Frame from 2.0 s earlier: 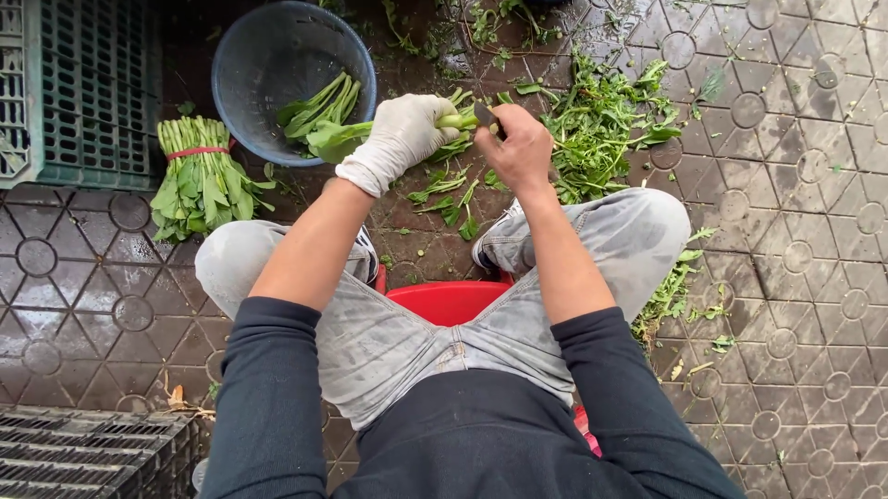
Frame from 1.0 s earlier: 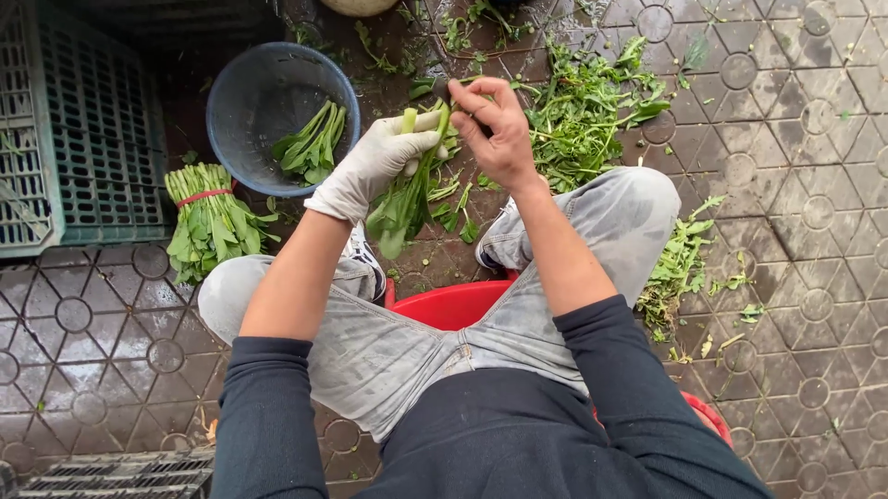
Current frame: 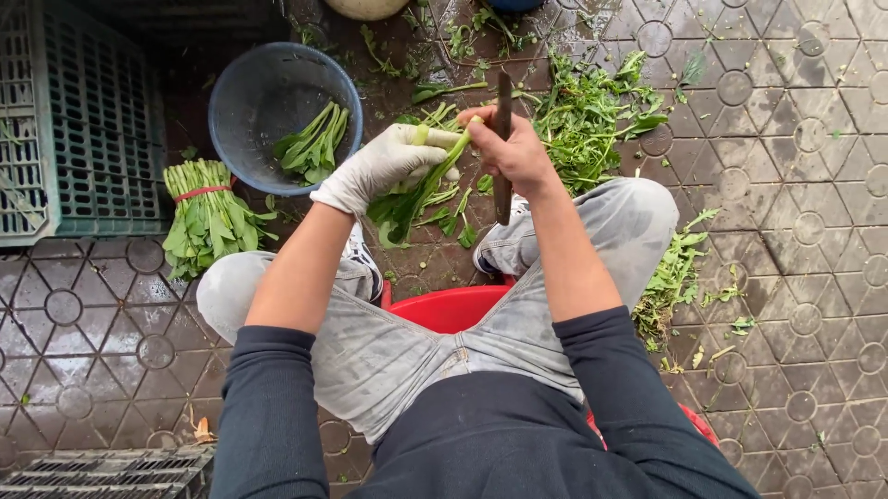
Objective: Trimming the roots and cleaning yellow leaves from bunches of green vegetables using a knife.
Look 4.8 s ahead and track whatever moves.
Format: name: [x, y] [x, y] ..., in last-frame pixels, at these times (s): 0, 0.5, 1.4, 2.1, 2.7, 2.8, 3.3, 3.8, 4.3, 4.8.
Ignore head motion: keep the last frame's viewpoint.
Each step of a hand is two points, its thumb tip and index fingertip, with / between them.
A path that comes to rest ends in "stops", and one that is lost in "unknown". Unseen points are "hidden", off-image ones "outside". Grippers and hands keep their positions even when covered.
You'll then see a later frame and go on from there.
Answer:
knife with dark blade and brown handle: [502, 141] [485, 150] [481, 185] [464, 167] [458, 145] [464, 143] [452, 141] [467, 139] [489, 164] [469, 149]
loose bunch of leafy green stalks: [416, 180] [414, 141] [387, 147] [415, 170] [419, 157] [420, 157] [413, 161] [396, 141] [235, 97] [224, 92]
left hand: [445, 158]/[463, 134] [453, 140]/[450, 125] [432, 138]/[439, 127] [423, 109]/[433, 107] [395, 88]/[405, 74] [386, 83]/[396, 76] [396, 94]/[417, 78] [386, 74]/[404, 82] [134, 35]/[154, 27] [158, 11]/[175, 22]
right hand: [474, 119]/[464, 111] [466, 121]/[454, 115] [454, 136]/[452, 111] [433, 140]/[440, 121] [427, 142]/[433, 128] [432, 138]/[439, 126] [431, 144]/[434, 133] [448, 123]/[448, 118] [482, 148]/[479, 144] [451, 164]/[452, 159]

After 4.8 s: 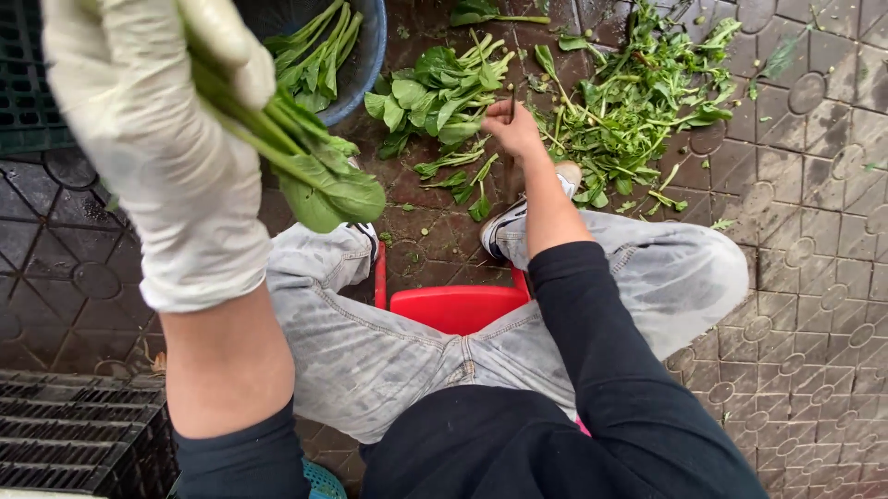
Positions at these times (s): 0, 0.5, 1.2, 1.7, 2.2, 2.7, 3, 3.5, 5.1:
knife with dark blade and brown handle: [512, 111] [514, 111] [550, 111] [572, 194] [558, 198] [550, 222] [544, 215] [561, 175] [518, 100]
loose bunch of leafy green stalks: [257, 125] [265, 135] [327, 130] [453, 158] [446, 176] [447, 192] [457, 189] [482, 175] hidden
left hand: outside [151, 3]/[196, 14] [427, 31]/[409, 24] [520, 146]/[516, 150] [519, 146]/[519, 157] [539, 169]/[508, 182] [531, 162]/[528, 175] [521, 99]/[530, 85] unknown
right hand: [485, 124]/[488, 117] [509, 123]/[504, 119] [519, 74]/[534, 93] [623, 140]/[550, 132] [564, 144]/[598, 88] [544, 165]/[535, 135] [571, 133]/[554, 127] [516, 166]/[524, 147] [493, 100]/[498, 102]

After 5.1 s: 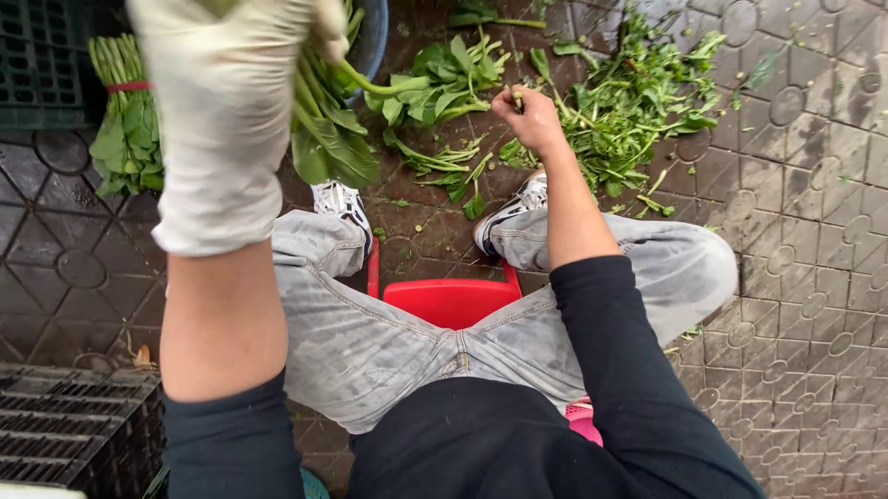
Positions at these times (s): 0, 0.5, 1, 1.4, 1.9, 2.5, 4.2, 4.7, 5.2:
knife with dark blade and brown handle: [519, 104] [573, 162] [534, 200] [563, 188] [613, 179] [553, 189] [514, 148] [517, 126] [573, 161]
loose bunch of leafy green stalks: hidden [404, 105] [404, 112] [458, 175] [450, 188] [452, 143] [232, 31] [274, 62] [433, 124]
right hand: [494, 102]/[499, 105] [572, 107]/[554, 117] [547, 127]/[533, 108] [577, 145]/[558, 103] [560, 171]/[563, 160] [537, 127]/[558, 113] [485, 126]/[490, 116] [487, 102]/[491, 100] [542, 124]/[536, 123]

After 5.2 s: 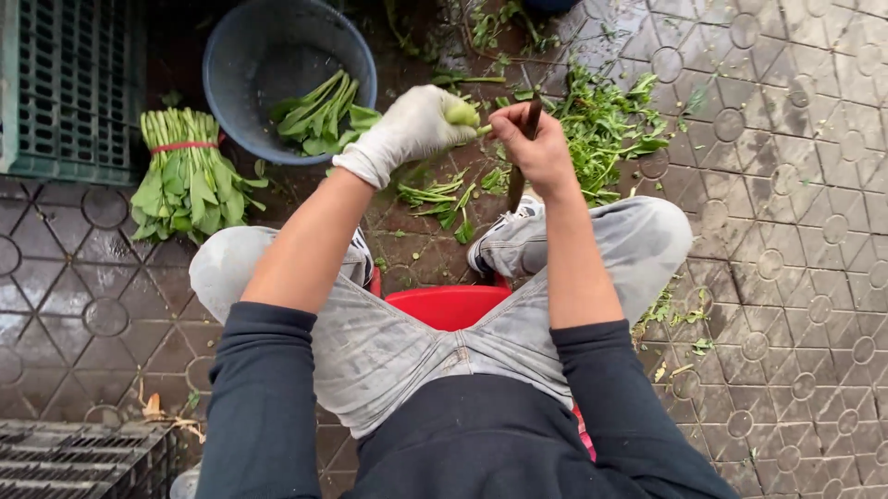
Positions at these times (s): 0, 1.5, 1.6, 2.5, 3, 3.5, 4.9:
knife with dark blade and brown handle: [524, 150] [510, 148] [495, 149] [494, 120] [532, 124] [566, 37] [616, 126]
loose bunch of leafy green stalks: [409, 139] [434, 160] [442, 157] [457, 204] [455, 189] [333, 119] [306, 113]
left hand: [474, 133]/[471, 127] [466, 93]/[461, 90] [466, 93]/[459, 86] [509, 158]/[508, 139] [478, 199]/[514, 166] [376, 128]/[390, 103] [314, 96]/[297, 79]
right hand: [493, 121]/[490, 124] [477, 131]/[478, 124] [471, 133]/[471, 126] [458, 133]/[456, 120] [464, 143]/[458, 120] [516, 53]/[510, 13] [581, 106]/[578, 88]

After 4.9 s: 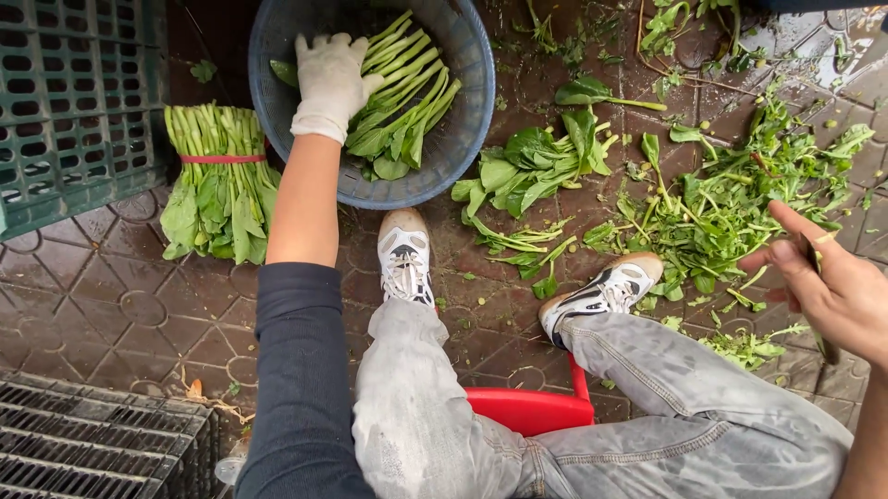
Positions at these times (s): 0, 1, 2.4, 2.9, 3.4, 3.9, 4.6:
knife with dark blade and brown handle: [819, 298] hidden [644, 183] [659, 261] [671, 375] [618, 277] [625, 286]
loose bunch of leafy green stalks: [368, 80] [376, 80] [368, 100] stops
single leafy green stalk: [534, 169] [534, 169] [534, 169] [552, 212] [594, 297] [575, 309] [580, 299]
left hand: [383, 72]/[363, 39] [364, 56]/[352, 46] [332, 225]/[327, 204] [393, 474]/[402, 418] [659, 317]/[652, 297] [670, 320]/[638, 305] [678, 303]/[647, 294]
right hand: [777, 246]/[777, 199] [599, 227]/[615, 180] [619, 166]/[611, 142] [633, 222]/[631, 224] [743, 323]/[680, 290] [627, 238]/[613, 230] [619, 259]/[643, 242]

